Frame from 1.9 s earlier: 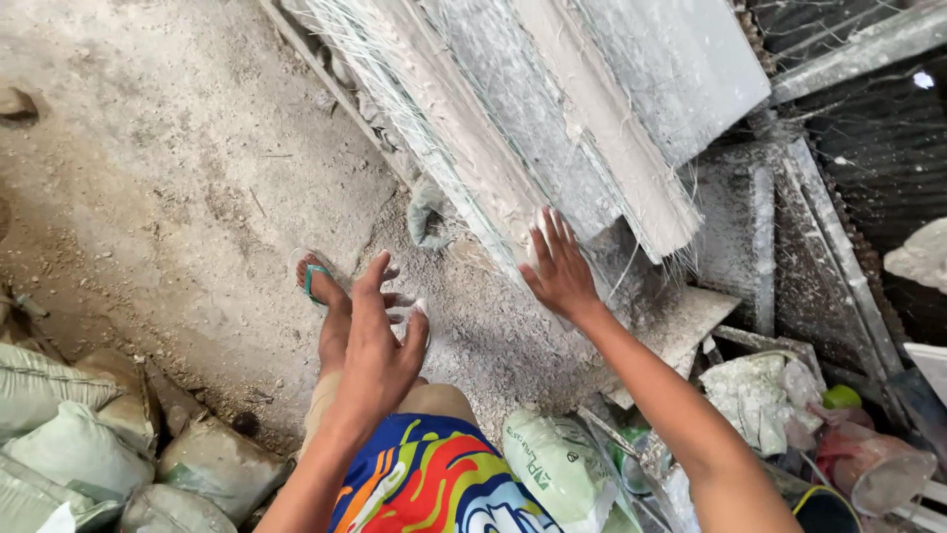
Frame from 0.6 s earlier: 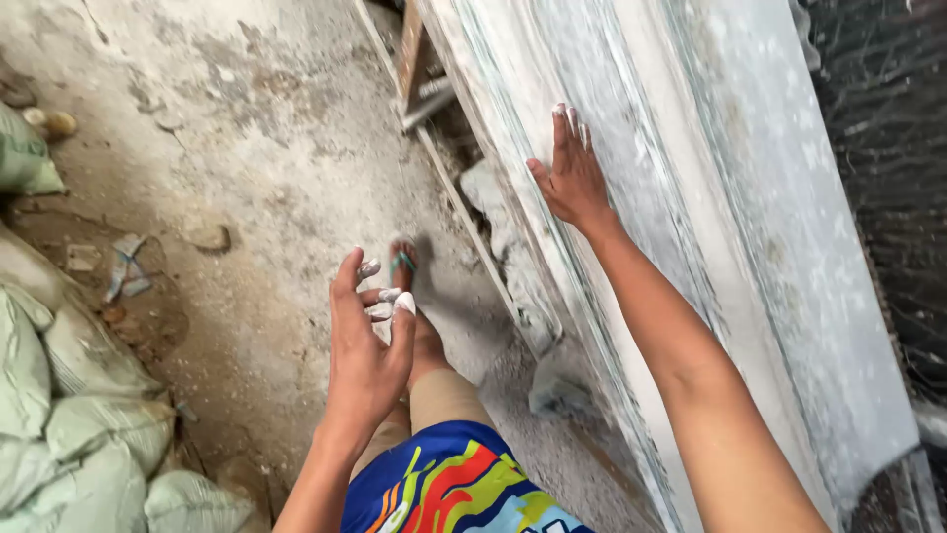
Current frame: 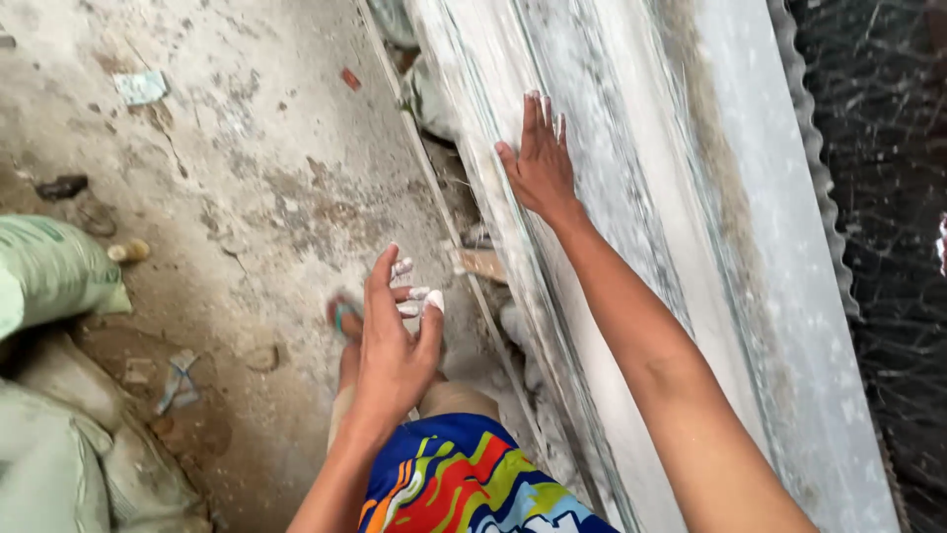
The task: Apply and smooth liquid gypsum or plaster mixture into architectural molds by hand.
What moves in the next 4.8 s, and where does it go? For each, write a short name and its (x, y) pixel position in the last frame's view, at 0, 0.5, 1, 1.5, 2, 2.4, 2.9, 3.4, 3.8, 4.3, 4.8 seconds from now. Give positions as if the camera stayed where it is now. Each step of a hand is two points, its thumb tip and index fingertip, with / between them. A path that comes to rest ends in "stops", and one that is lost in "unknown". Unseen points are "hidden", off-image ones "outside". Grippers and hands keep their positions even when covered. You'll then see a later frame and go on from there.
left hand: (432, 309)/(390, 248) outside outside outside outside outside outside outside outside outside outside
right hand: (499, 146)/(534, 94) outside outside outside outside outside outside outside outside outside outside

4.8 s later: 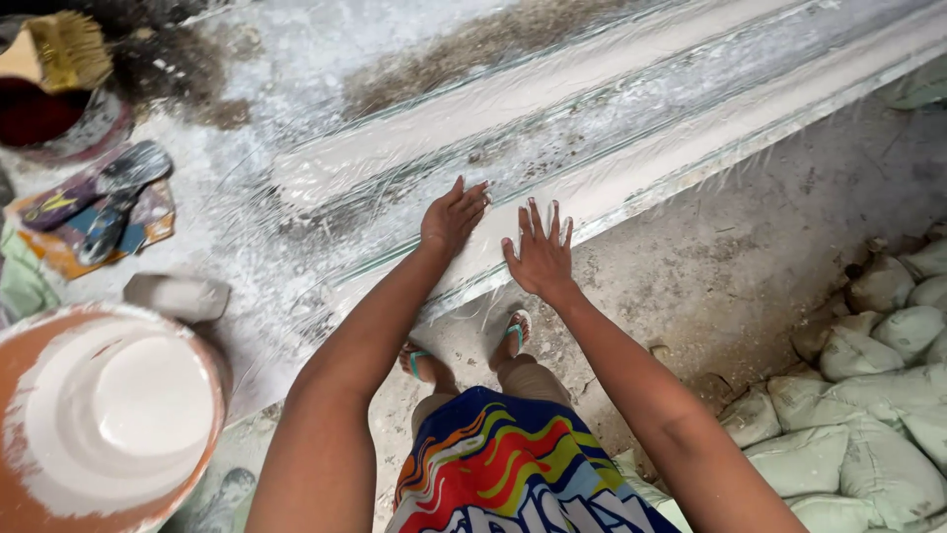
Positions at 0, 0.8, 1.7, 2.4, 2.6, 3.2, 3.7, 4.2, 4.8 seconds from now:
left hand: (464, 231)/(486, 208) (634, 141)/(652, 124) (777, 95)/(785, 84) (852, 64)/(853, 54) (882, 57)/(887, 46) outside outside outside outside
right hand: (505, 242)/(526, 205) (691, 164)/(703, 135) (828, 104)/(840, 83) (918, 70)/(931, 51) (946, 56)/outside outside outside outside outside

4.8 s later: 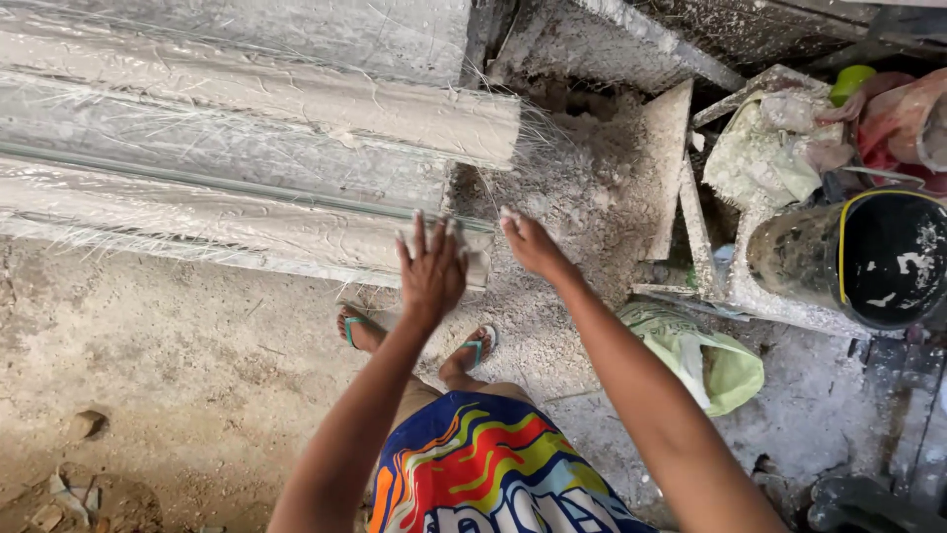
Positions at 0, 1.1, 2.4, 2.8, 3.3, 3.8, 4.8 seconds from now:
left hand: (460, 254)/(452, 225) (466, 264)/(475, 248) (451, 277)/(440, 250) (452, 278)/(445, 253) (451, 276)/(442, 251) (456, 273)/(452, 250) (448, 288)/(445, 266)
right hand: (505, 216)/(506, 223) (529, 252)/(529, 260) (479, 229)/(486, 213) (470, 236)/(470, 220) (480, 232)/(476, 220) (478, 231)/(476, 214) (537, 211)/(547, 194)

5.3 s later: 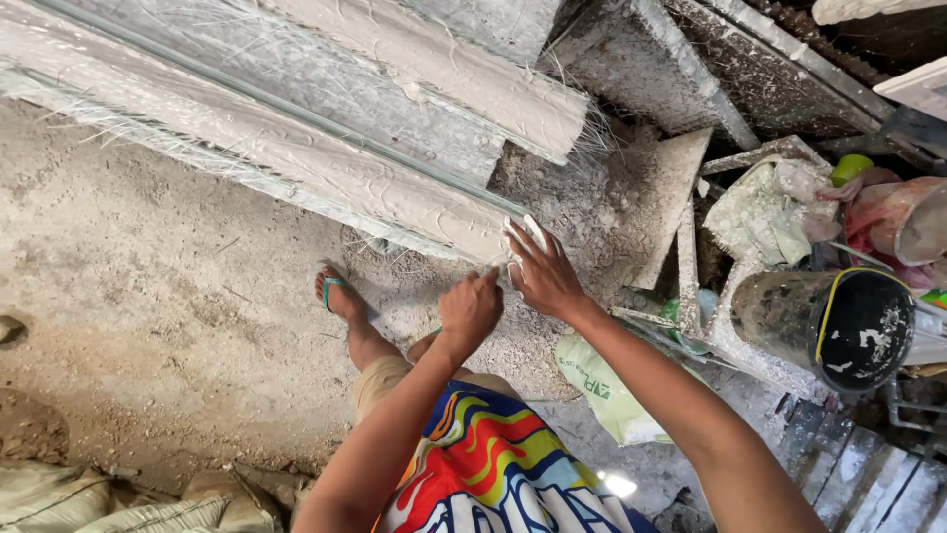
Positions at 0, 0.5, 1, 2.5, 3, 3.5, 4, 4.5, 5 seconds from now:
left hand: (491, 284)/(495, 273) (462, 280)/(449, 257) (355, 243)/(343, 232) outside outside outside outside outside outside
right hand: (512, 264)/(510, 229) (468, 254)/(459, 212) (351, 221)/(330, 175) outside outside outside outside outside outside

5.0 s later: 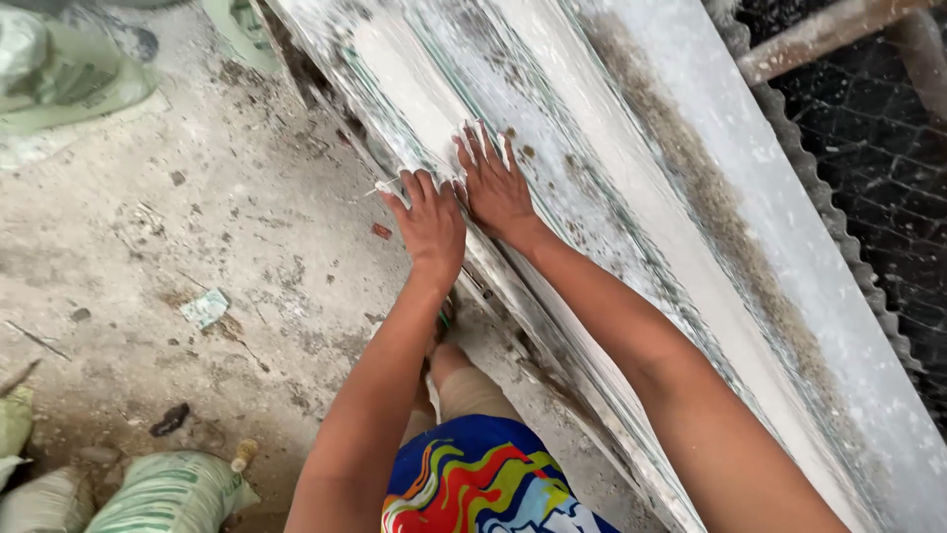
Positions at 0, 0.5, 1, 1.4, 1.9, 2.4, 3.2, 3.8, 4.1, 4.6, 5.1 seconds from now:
left hand: (446, 206)/(437, 188) (401, 83)/(402, 86) (368, 19)/outside (385, 22)/outside (457, 136)/(458, 116) (422, 27)/(421, 10) (535, 106)/(537, 76) (607, 41)/(626, 38) (618, 34)/(615, 40) (616, 36)/(618, 46) (641, 94)/(651, 123)
right hand: (456, 186)/(460, 136) (416, 102)/(420, 55) (470, 143)/(482, 103) (554, 219)/(560, 212) (486, 141)/(507, 106) (452, 39)/(486, 5) (745, 141)/(706, 163) (737, 187)/(720, 188) (687, 135)/(674, 140) (623, 88)/(648, 89) (684, 205)/(720, 213)

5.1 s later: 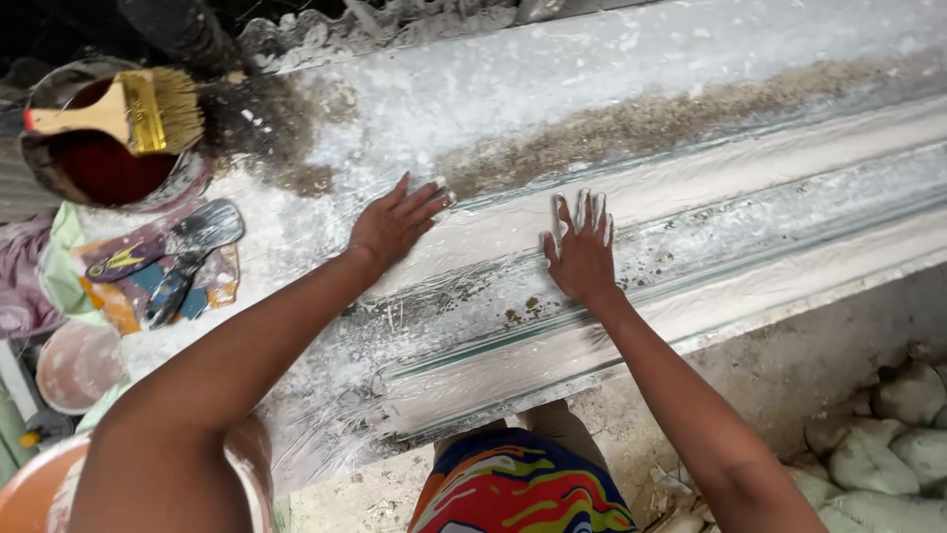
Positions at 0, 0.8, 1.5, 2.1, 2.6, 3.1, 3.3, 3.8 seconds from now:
left hand: (403, 235)/(434, 223) (560, 191)/(577, 179) (625, 166)/(640, 153) (567, 166)/(583, 150) (523, 179)/(546, 173) (645, 156)/(665, 146) (670, 149)/(696, 139) (717, 138)/(740, 128)
right hand: (546, 234)/(564, 194) (656, 210)/(672, 176) (727, 176)/(741, 143) (648, 174)/(641, 148) (686, 166)/(692, 136) (741, 156)/(761, 128) (741, 160)/(761, 130) (775, 153)/(805, 128)

